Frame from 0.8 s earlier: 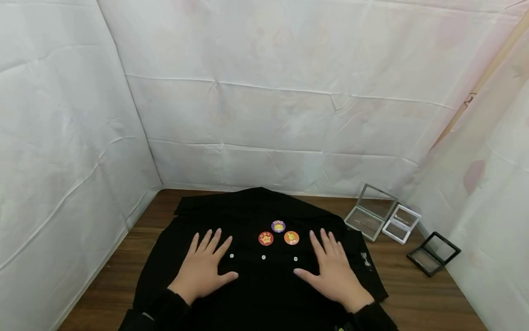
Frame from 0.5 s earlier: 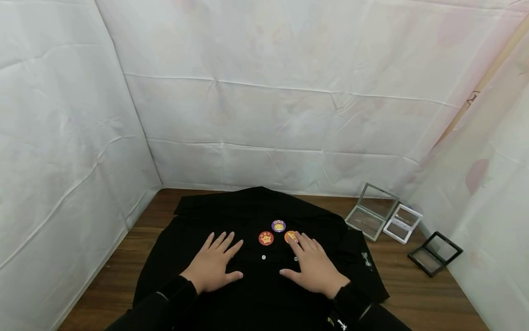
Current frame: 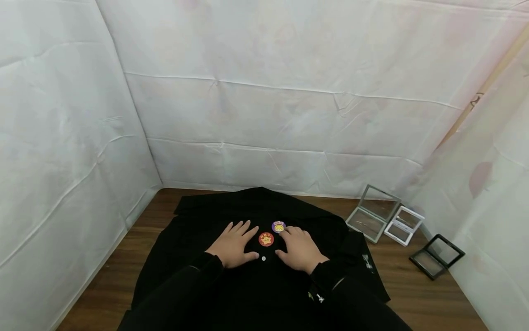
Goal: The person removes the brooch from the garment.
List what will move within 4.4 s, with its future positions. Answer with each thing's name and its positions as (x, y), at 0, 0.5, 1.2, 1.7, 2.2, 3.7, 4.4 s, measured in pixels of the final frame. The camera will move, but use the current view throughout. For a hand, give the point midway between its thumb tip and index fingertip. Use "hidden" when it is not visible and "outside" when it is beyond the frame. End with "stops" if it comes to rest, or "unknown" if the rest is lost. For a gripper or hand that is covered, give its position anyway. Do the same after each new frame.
left hand: (256, 243) (258, 240) (262, 242) (264, 239) (261, 232) (264, 241) unknown

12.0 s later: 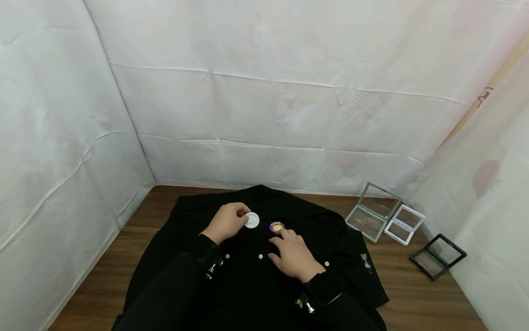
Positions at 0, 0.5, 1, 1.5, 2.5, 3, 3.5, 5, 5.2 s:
red round brooch with yellow star: (251, 220) (259, 222) (260, 227) (270, 235) (275, 240) (274, 241) (275, 243) (279, 246) (279, 245)
left hand: (247, 218) (253, 221) (254, 228) (263, 239) (267, 245) (265, 245) (267, 247) (271, 251) (271, 250)
right hand: (268, 250) (270, 243) (270, 244) (278, 243) (283, 245) (280, 243) (278, 248) stops

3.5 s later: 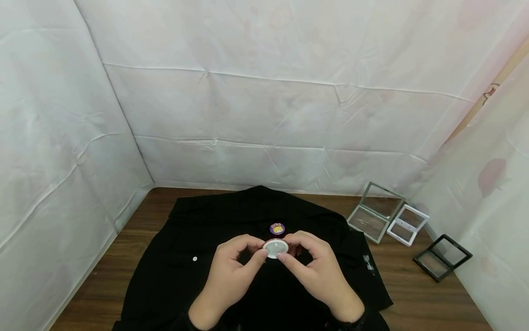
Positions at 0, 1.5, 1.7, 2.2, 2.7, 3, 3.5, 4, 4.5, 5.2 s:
red round brooch with yellow star: (275, 248) (279, 251) (279, 250) (277, 248) (277, 249) (277, 250) (276, 251) (278, 252) (279, 253) (301, 227)
left hand: (267, 252) (271, 256) (271, 255) (269, 252) (268, 252) (269, 253) (267, 253) (269, 253) (270, 253) (249, 260)
right hand: (278, 253) (277, 254) (276, 253) (276, 251) (275, 252) (283, 248) (281, 246) (273, 256) (272, 258) (295, 231)

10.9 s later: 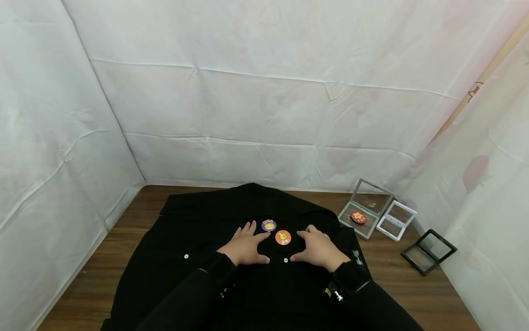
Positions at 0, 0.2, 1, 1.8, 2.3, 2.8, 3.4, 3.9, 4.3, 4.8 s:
right hand: (293, 248) (290, 243) (283, 243) (283, 240) (283, 238) (283, 231) stops

